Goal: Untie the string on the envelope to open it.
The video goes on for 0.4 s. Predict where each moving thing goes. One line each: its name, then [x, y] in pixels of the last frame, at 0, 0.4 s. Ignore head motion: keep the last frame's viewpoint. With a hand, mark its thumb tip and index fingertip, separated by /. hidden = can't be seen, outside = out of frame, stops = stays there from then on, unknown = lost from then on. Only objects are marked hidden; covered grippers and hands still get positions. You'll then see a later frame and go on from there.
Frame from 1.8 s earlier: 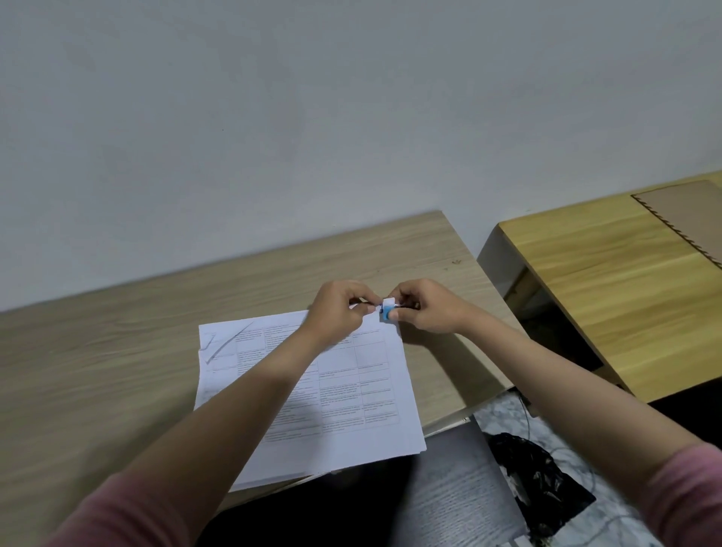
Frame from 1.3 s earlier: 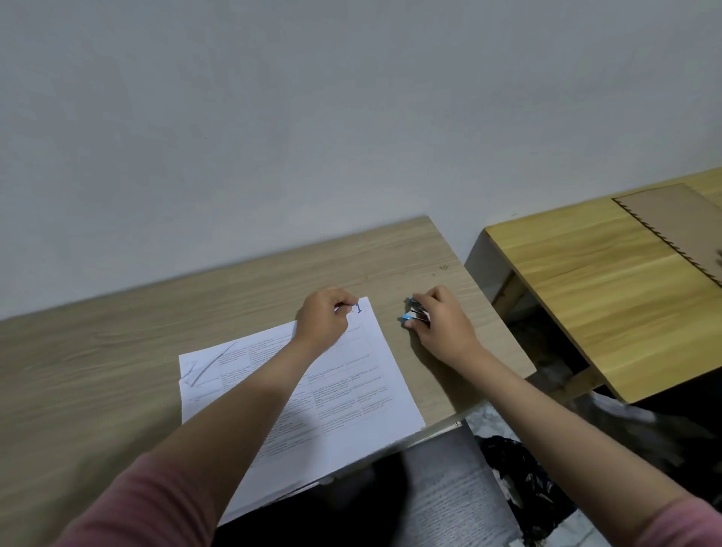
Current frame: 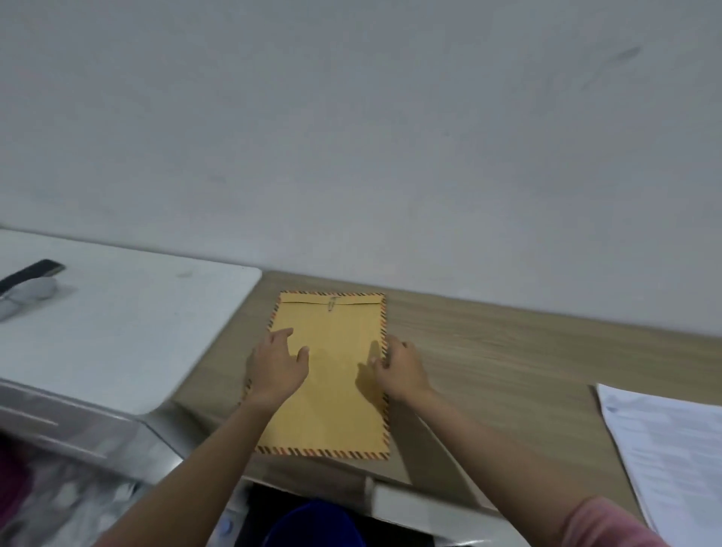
left hand: [306, 346]/[290, 331] [299, 366]/[279, 348]
right hand: [371, 358]/[383, 339] [354, 356]/[370, 346]

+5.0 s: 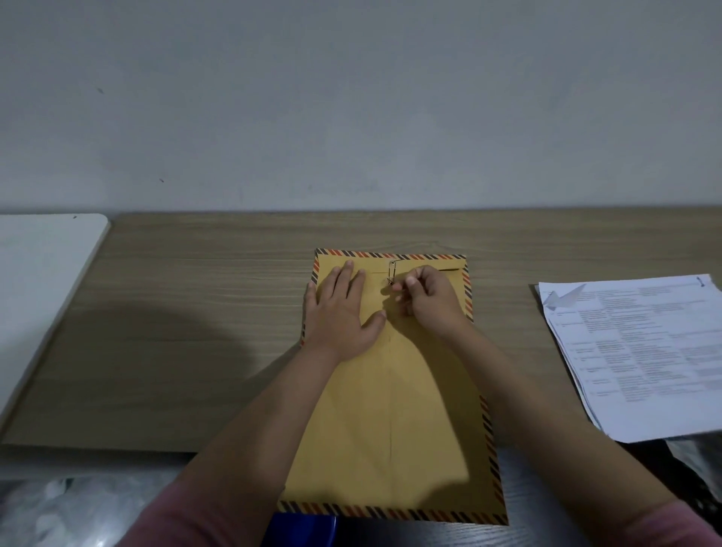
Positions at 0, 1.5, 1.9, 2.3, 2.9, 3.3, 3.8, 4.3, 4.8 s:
yellow string-tie envelope with striped border: [390, 370] [374, 397] [375, 397] [375, 400] [375, 399] [320, 399] [317, 358] [322, 359] [325, 353]
left hand: [383, 308]/[362, 268] [364, 332]/[364, 287] [364, 330]/[362, 286] [366, 328]/[363, 283] [366, 330]/[364, 284] [359, 333]/[373, 298] [396, 340]/[372, 292] [397, 344]/[375, 293] [396, 343]/[405, 306]
right hand: [410, 277]/[407, 284] [413, 250]/[413, 254] [382, 260]/[387, 261] [396, 336]/[397, 337] [479, 313]/[485, 309] [405, 335]/[420, 311] [422, 348]/[441, 325] [456, 337]/[448, 334] [458, 357]/[464, 337]

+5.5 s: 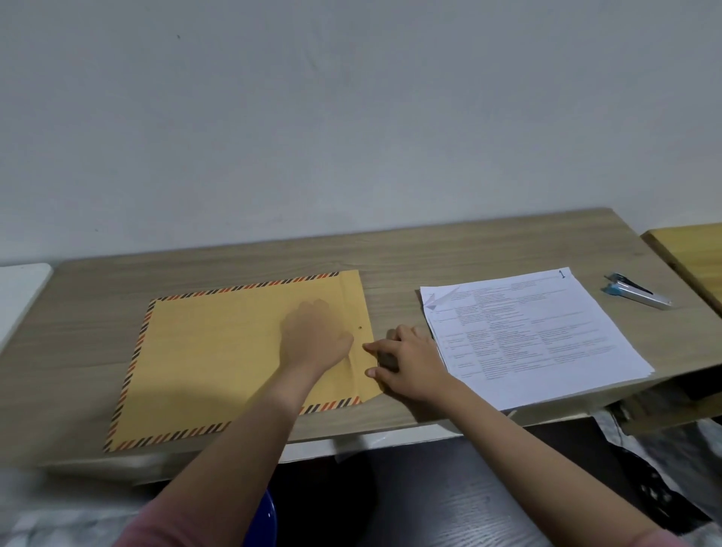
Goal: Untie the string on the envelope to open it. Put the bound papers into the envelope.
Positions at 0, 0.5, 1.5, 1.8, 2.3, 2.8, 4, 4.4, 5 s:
stack of printed white papers: [525, 336] [525, 336] [505, 337] [497, 345] [507, 308] [467, 318] [433, 319] [421, 330] [425, 337]
yellow string-tie envelope with striped border: [246, 358] [253, 357] [249, 363] [248, 366] [253, 357] [276, 339] [307, 343] [309, 345] [306, 365]
left hand: [349, 329]/[325, 305] [359, 334]/[340, 321] [364, 343]/[341, 320] [364, 344]/[340, 321] [376, 358]/[347, 321] [363, 365]/[363, 332] [392, 356]/[390, 311] [408, 351]/[397, 311] [414, 365]/[397, 322]
right hand: [365, 368]/[365, 339] [370, 366]/[368, 339] [544, 328]/[576, 311] [561, 337]/[559, 312] [590, 282]/[575, 251] [529, 277]/[511, 257] [503, 289]/[499, 258] [458, 321]/[468, 277] [457, 319]/[449, 292]

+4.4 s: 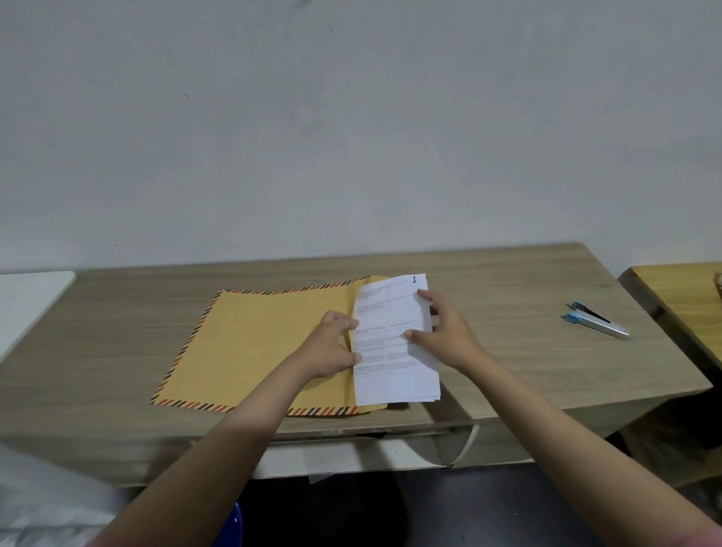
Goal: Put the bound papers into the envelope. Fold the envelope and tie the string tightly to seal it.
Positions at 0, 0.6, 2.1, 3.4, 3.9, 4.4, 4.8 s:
stack of printed white papers: [378, 342] [383, 350] [373, 298] hidden hidden hidden hidden
yellow string-tie envelope with striped border: [271, 346] [267, 365] [291, 351] [306, 430] [339, 433] [355, 433] [355, 433]
left hand: [360, 359]/[357, 323] [365, 372]/[357, 333] [388, 344]/[376, 309] [353, 374]/[338, 338] [356, 385]/[336, 345] [350, 388]/[339, 350] [350, 387]/[338, 348]
right hand: [405, 332]/[419, 293] [408, 331]/[404, 307] [391, 348]/[378, 330] [378, 344]/[367, 333] [372, 336]/[371, 332] [367, 342]/[364, 337] [386, 341]/[384, 338]

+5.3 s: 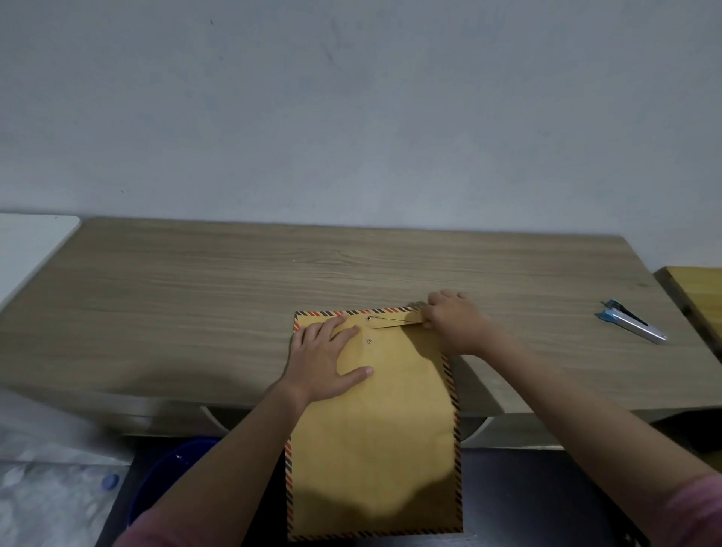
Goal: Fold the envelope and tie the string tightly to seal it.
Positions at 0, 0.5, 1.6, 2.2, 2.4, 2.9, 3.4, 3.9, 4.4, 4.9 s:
left hand: [370, 367]/[357, 325] [370, 360]/[357, 320] [373, 359]/[362, 304] [369, 368]/[363, 306] [370, 368]/[363, 307] [368, 370]/[349, 311] [369, 370]/[350, 312] [369, 371]/[354, 312] [367, 371]/[354, 321] [369, 371]/[357, 318]
right hand: [426, 320]/[424, 314] [435, 328]/[440, 330] [389, 329]/[390, 331] [374, 338]/[377, 345] [368, 341]/[369, 339] [363, 321]/[361, 317] [376, 325]/[378, 315] [380, 317]/[384, 316] [355, 309]/[362, 305] [383, 309]/[391, 310]

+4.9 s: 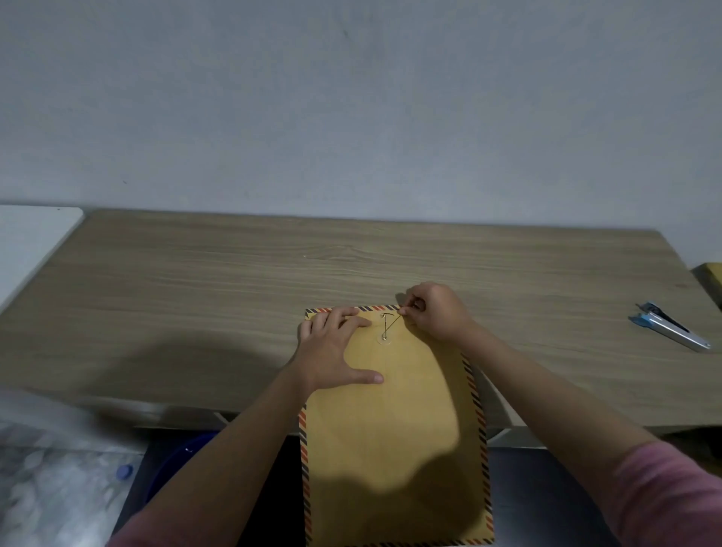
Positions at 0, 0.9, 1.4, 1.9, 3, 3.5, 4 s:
right hand: [399, 310]/[408, 311] [369, 308]/[384, 298] [399, 309]/[406, 312] [402, 349]/[410, 356] [372, 318]/[378, 311] [372, 308]/[383, 305] [389, 307]/[404, 304]

